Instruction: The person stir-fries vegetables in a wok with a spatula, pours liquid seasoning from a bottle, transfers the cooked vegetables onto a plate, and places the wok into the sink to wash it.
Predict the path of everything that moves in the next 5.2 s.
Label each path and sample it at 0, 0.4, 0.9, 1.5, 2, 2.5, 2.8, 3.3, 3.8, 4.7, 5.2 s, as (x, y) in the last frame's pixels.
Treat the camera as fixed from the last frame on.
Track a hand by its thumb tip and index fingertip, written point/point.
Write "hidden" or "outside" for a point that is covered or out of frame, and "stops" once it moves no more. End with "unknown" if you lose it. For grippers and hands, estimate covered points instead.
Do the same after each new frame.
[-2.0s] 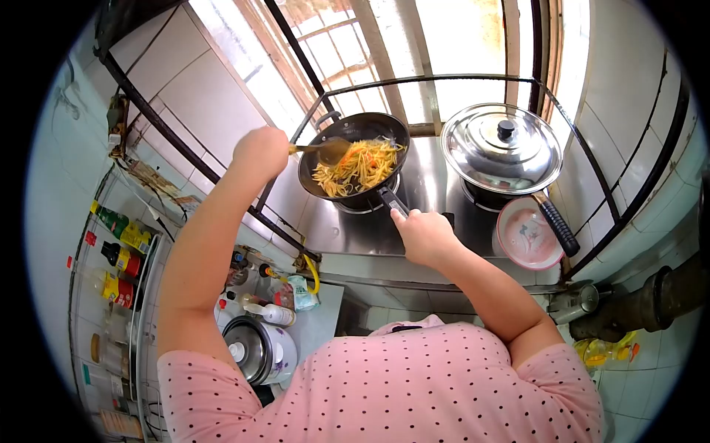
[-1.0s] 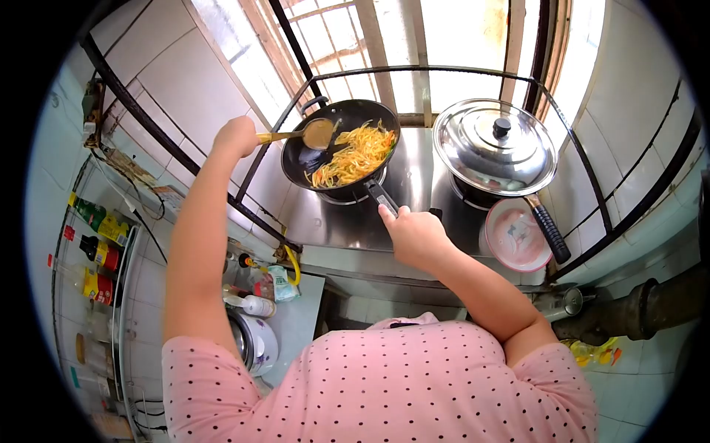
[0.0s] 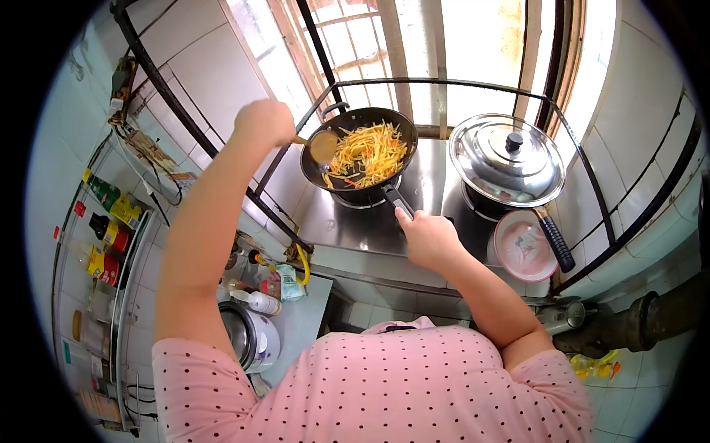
metal spatula with wooden handle: (301, 141) (322, 152) (334, 127) (299, 165) (317, 192) (322, 186) (329, 200) (330, 193) (331, 182) stops
white plastic bottle with green label and red top: hidden hidden hidden hidden hidden hidden hidden (215, 292) (215, 292) (211, 297) (169, 306)
small red spout cap: hidden hidden hidden hidden hidden hidden hidden (206, 290) (206, 290) (204, 289) (159, 289)
left hand: (279, 125)/(273, 128) (305, 155)/(290, 163) (305, 137)/(308, 129) (259, 174)/(270, 167) (289, 241)/(298, 214) (294, 226)/(298, 208) (307, 240)/(307, 224) (307, 244)/(295, 223) (250, 349)/(245, 341) (267, 408)/(262, 403) (243, 393)/(238, 387)
right hand: (417, 241)/(403, 211) (418, 242)/(403, 212) (415, 245)/(400, 233) (409, 242)/(396, 229) (407, 252)/(398, 222) (406, 243)/(398, 214) (398, 238)/(391, 231) (319, 266)/(323, 261) (221, 317)/(208, 309) (208, 290)/(205, 287) (165, 293)/(162, 286)

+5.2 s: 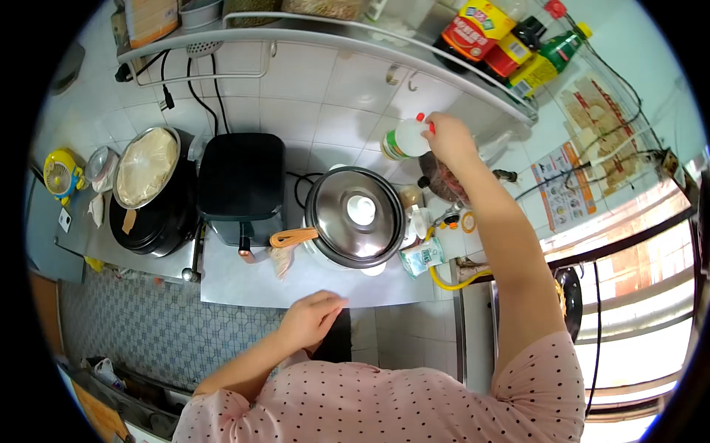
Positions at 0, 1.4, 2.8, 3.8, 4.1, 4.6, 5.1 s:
white plastic bottle with green label and red top: (406, 140) (527, 349) (581, 303) (523, 326) (489, 317) (453, 303) (423, 316)
small red spout cap: (420, 116) (577, 355) (554, 411) (575, 331) (540, 320) (508, 304) (468, 313)
left hand: (338, 310)/(346, 301) (514, 379)/(544, 329) (580, 325)/(599, 297) (523, 367)/(547, 309) (485, 364)/(512, 300) (445, 345)/(470, 284) (409, 340)/(427, 292)
right hand: (425, 133)/(430, 124) (574, 363)/(578, 356) (553, 413)/(557, 410) (580, 337)/(580, 326) (544, 324)/(539, 321) (511, 312)/(507, 303) (467, 322)/(469, 306)

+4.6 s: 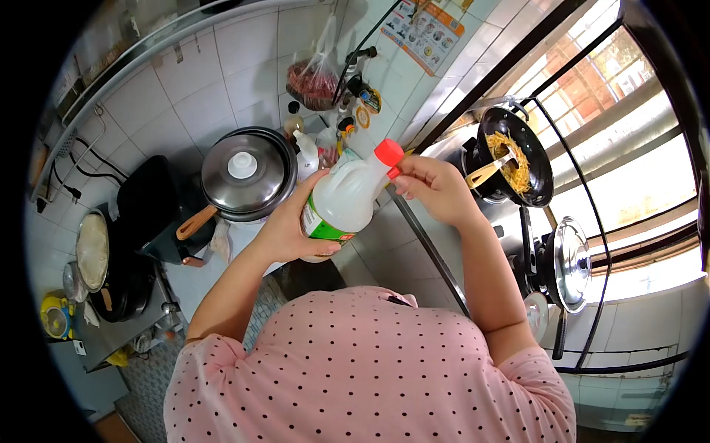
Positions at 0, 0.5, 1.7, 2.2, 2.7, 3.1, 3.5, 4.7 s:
metal spatula with wooden handle: (491, 168) (491, 168) (491, 168) (498, 161) (514, 143) (514, 157) (518, 162) (522, 125)
white plastic bottle with green label and red top: (344, 202) (341, 230) (341, 195) stops
small red spout cap: (394, 173) (358, 204) hidden hidden hidden hidden hidden hidden
left hand: (336, 250)/(328, 173) (331, 261)/(321, 204) (358, 231)/(360, 211) (483, 179)/(496, 162) (519, 145)/(516, 143) (515, 158)/(522, 156) (516, 167)/(524, 163) (528, 116)/(524, 108)
right hand: (397, 179)/(392, 171) (360, 214)/(353, 196) (415, 206)/(414, 191) (532, 258)/(548, 249) (525, 262)/(537, 243) stops

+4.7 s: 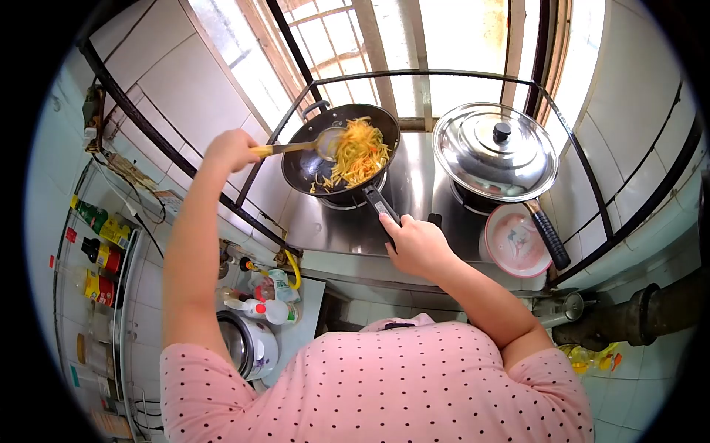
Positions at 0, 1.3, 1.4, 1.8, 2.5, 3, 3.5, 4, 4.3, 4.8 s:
metal spatula with wooden handle: (287, 147) (264, 151) (268, 159) (290, 143) (276, 159) (292, 163) (273, 172) (280, 147) (309, 143) (281, 171)
left hand: (257, 158)/(254, 154) (245, 136)/(236, 136) (255, 145)/(244, 147) (256, 158)/(257, 151) (216, 168)/(234, 160) (268, 190)/(287, 173) (233, 185)/(255, 177) (236, 150)/(255, 139) (264, 143)/(278, 133) (244, 169)/(253, 171)

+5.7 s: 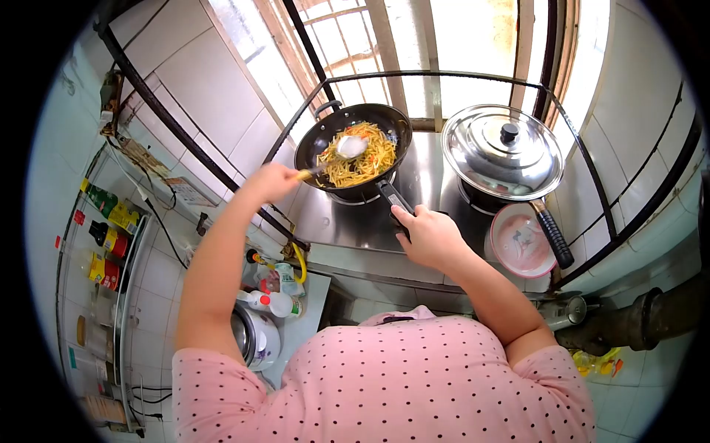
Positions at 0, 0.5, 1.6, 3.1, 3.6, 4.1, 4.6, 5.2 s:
metal spatula with wooden handle: (316, 168) (276, 157) (327, 135) (300, 205) stops
black wok with shredded vegetables: (353, 148) (351, 149) (351, 147) (329, 156) stops
left hand: (292, 185)/(294, 177) (249, 138)/(248, 135) (289, 147)/(300, 138) (296, 262)/(289, 239) stops

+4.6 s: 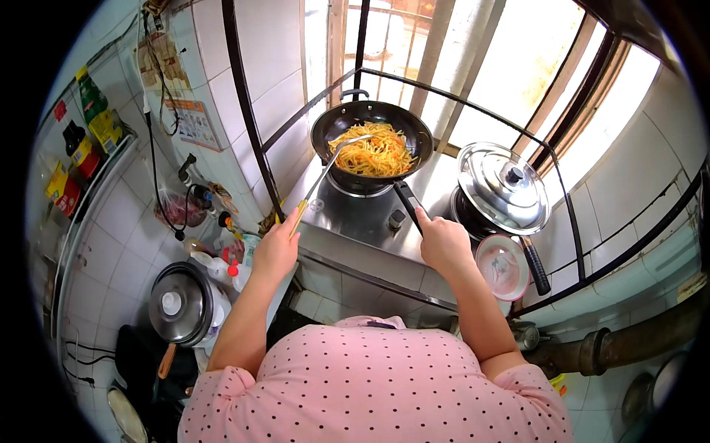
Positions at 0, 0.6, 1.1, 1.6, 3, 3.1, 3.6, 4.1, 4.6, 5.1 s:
metal spatula with wooden handle: (319, 179) (320, 180) (320, 179) (320, 179) (365, 141) (353, 138) (361, 141) (340, 137) (324, 119) (339, 99)
black wok with shredded vegetables: (372, 142) (372, 141) (373, 141) hidden (391, 140) (393, 139) (395, 142) stops
left hand: (297, 235)/(295, 208) (296, 236)/(295, 208) (295, 238)/(294, 209) (295, 238)/(294, 209) (342, 155)/(344, 147) (334, 155)/(334, 149) (346, 154)/(345, 149) (315, 124)/(313, 119) (314, 95)/(306, 104) (310, 94)/(306, 87)

